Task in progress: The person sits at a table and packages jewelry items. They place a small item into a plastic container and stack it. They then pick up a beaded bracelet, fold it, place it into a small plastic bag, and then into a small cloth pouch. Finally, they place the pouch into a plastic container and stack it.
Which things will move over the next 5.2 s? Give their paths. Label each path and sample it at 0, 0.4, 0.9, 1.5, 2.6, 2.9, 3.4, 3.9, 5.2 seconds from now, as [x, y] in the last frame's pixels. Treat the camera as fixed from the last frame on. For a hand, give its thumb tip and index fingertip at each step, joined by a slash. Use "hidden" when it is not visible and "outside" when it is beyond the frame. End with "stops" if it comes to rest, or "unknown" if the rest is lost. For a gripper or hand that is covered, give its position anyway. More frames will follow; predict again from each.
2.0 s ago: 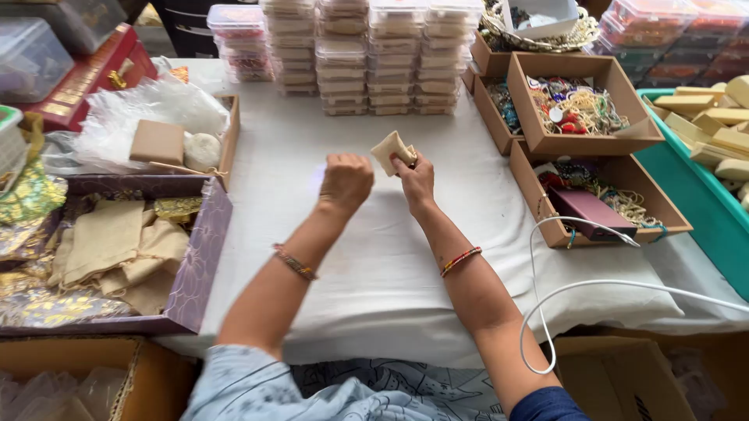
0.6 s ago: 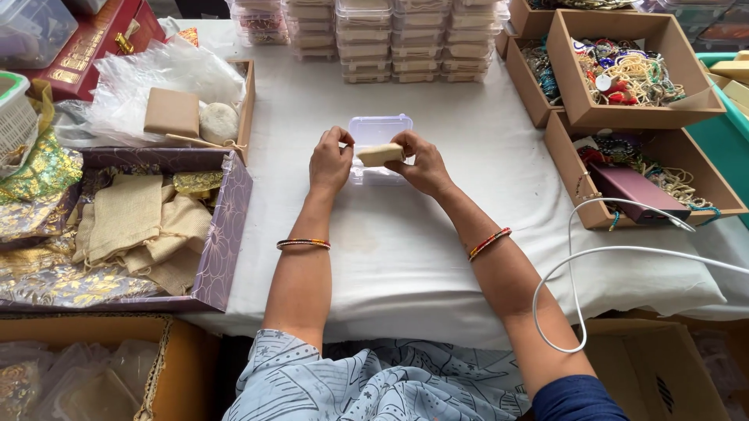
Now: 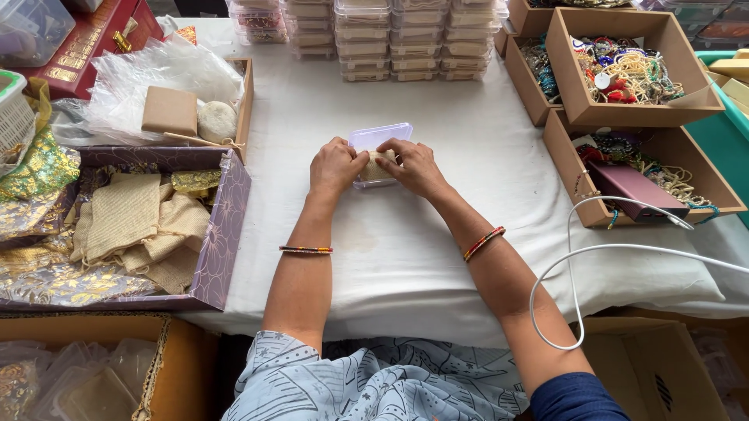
small clear plastic container with hinged lid: [379, 160] [380, 156] [377, 169] [384, 168] [381, 153] [378, 153] [371, 153] [376, 37] hidden
left hand: [367, 154]/[356, 163] [370, 157]/[368, 149] [375, 171]/[363, 144] [370, 186]/[375, 167] [379, 162]/[371, 142] [376, 151]/[372, 131] [376, 162]/[364, 114] [313, 111]/[340, 124] [322, 111]/[344, 134]
right hand: [374, 160]/[379, 153] [374, 169]/[385, 132] [380, 173]/[388, 151] [397, 192]/[385, 165] [393, 160]/[388, 130] [395, 152]/[388, 131] [388, 163]/[381, 143] [397, 47]/[389, 33] unknown

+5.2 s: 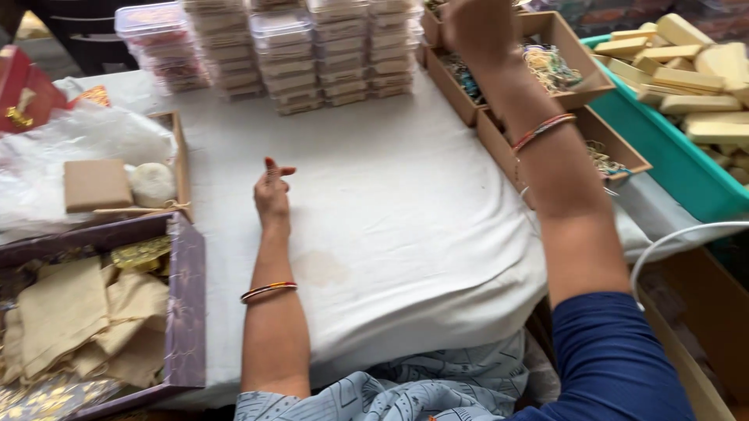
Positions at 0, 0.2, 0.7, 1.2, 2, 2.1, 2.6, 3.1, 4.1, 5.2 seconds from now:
orange beaded bracelet with cord ties: hidden hidden hidden hidden [474, 49] [411, 86] [326, 186] [322, 179] [326, 186] [344, 187]
cream bead necklace with dark pendant: hidden hidden hidden hidden [460, 27] [404, 75] [330, 204] [323, 197] [346, 201] [560, 44]
left hand: [267, 158]/[293, 175] [267, 159]/[292, 179] [275, 162]/[295, 181] [281, 161]/[299, 181] [286, 156]/[304, 176] [285, 155]/[303, 172] [318, 186]/[311, 181] [322, 195]/[324, 190] [311, 175]/[312, 169] [333, 169]/[335, 159]

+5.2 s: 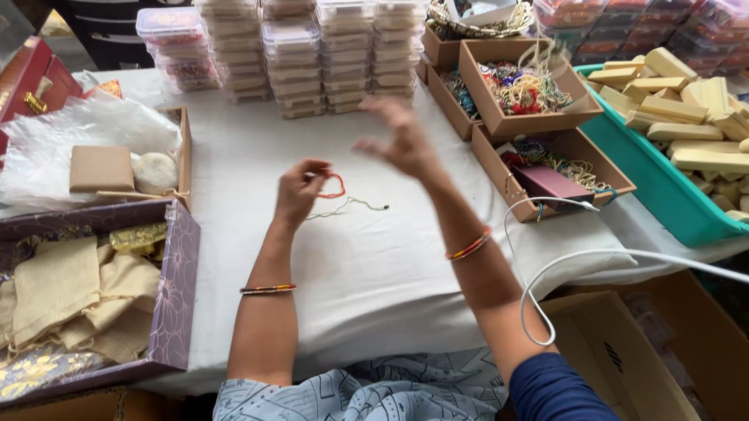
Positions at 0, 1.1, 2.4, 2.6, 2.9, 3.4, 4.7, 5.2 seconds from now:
orange beaded bracelet with cord ties: [334, 191] [336, 168] [333, 189] [334, 193] [338, 191] [330, 187] [335, 198] [324, 190]
left hand: [324, 173]/[326, 163] [288, 155]/[300, 148] [332, 169]/[337, 177] [327, 169]/[321, 182] [322, 166]/[325, 187] [302, 161]/[313, 172] [320, 168]/[315, 161] [276, 156]/[287, 171]
right hand: [357, 149]/[364, 107] [369, 155]/[366, 155] [332, 183]/[321, 172] [331, 181]/[333, 180] [341, 166]/[340, 180] [345, 184]/[342, 167] [335, 182]/[337, 191] [344, 171]/[346, 188]

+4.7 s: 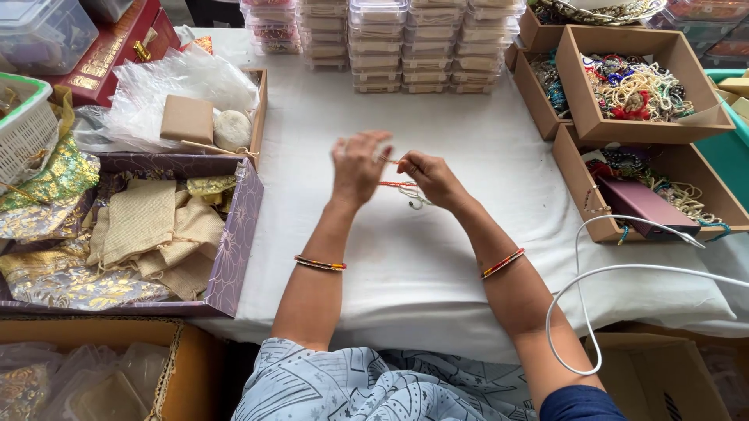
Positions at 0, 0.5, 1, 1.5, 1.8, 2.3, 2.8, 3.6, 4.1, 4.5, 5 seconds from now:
orange beaded bracelet with cord ties: [399, 178] [388, 168] [402, 181] [400, 185] [393, 176] [407, 174] [399, 183] [408, 169] [413, 174] [402, 180] [388, 166]
left hand: [390, 145]/[384, 137] [348, 127]/[355, 144] [385, 139]/[380, 163] [402, 156]/[398, 164] [376, 138]/[373, 166] [407, 156]/[398, 175] [396, 150]/[397, 161] [380, 145]/[390, 155] [395, 150]/[381, 165] [397, 148]/[390, 159] [364, 127]/[378, 126]
right hand: [401, 162]/[401, 171] [412, 151]/[412, 169] [411, 158]/[409, 173] [402, 164]/[399, 159] [403, 171]/[403, 165] [417, 159]/[415, 156] [411, 153]/[406, 150] [437, 142]/[437, 149] [425, 145]/[423, 151] [399, 162]/[390, 153] [400, 171]/[398, 172]

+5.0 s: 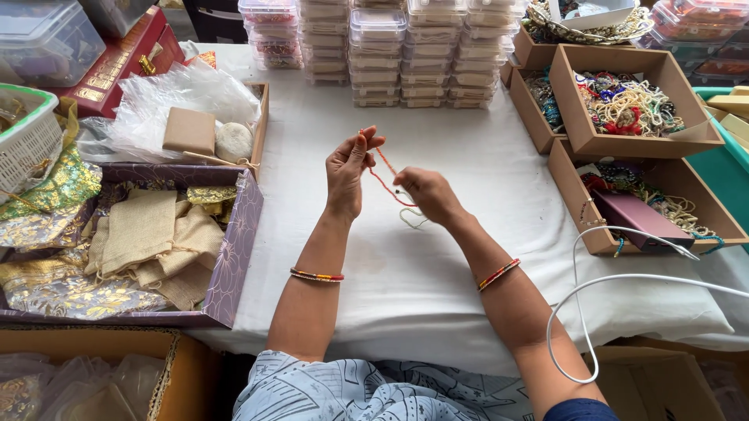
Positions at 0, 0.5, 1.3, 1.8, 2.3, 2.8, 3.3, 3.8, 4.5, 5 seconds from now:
orange beaded bracelet with cord ties: [387, 175] [399, 185] [398, 169] [385, 172] [398, 173] [378, 163] [388, 167] [396, 180] [396, 174] [395, 181]
left hand: [364, 137]/[379, 136] [388, 150]/[404, 159] [389, 158]/[404, 158] [383, 177]/[381, 181] [404, 170]/[402, 178] [377, 156]/[382, 161] [390, 165]/[396, 170] [397, 169]/[401, 184] [390, 162]/[401, 174] [388, 166]/[379, 168]
right hand: [400, 180]/[398, 182] [408, 161]/[398, 179] [410, 168]/[413, 167] [392, 166]/[391, 165] [410, 166]/[410, 163] [391, 186]/[388, 178] [393, 175]/[394, 175] [401, 170]/[389, 153] [403, 162]/[388, 161] [400, 172]/[392, 170]

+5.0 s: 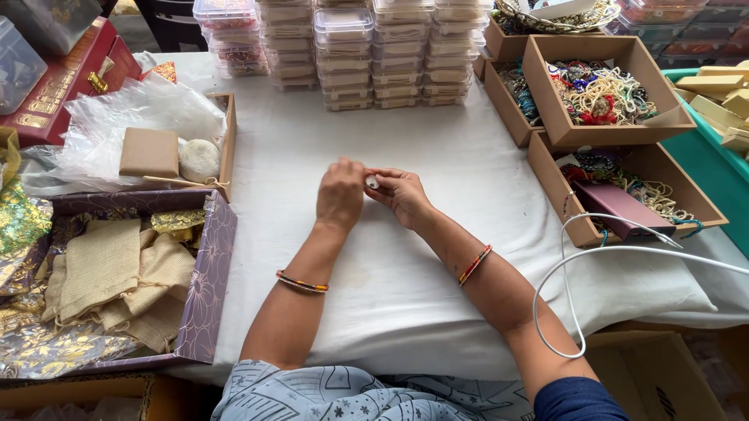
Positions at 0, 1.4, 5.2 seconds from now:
orange beaded bracelet with cord ties: [373, 182] [370, 183] [331, 200]
left hand: [365, 169]/[356, 171] [350, 161]/[340, 146] unknown
right hand: [377, 173]/[369, 171] [372, 174]/[369, 172] [327, 190]/[323, 187]

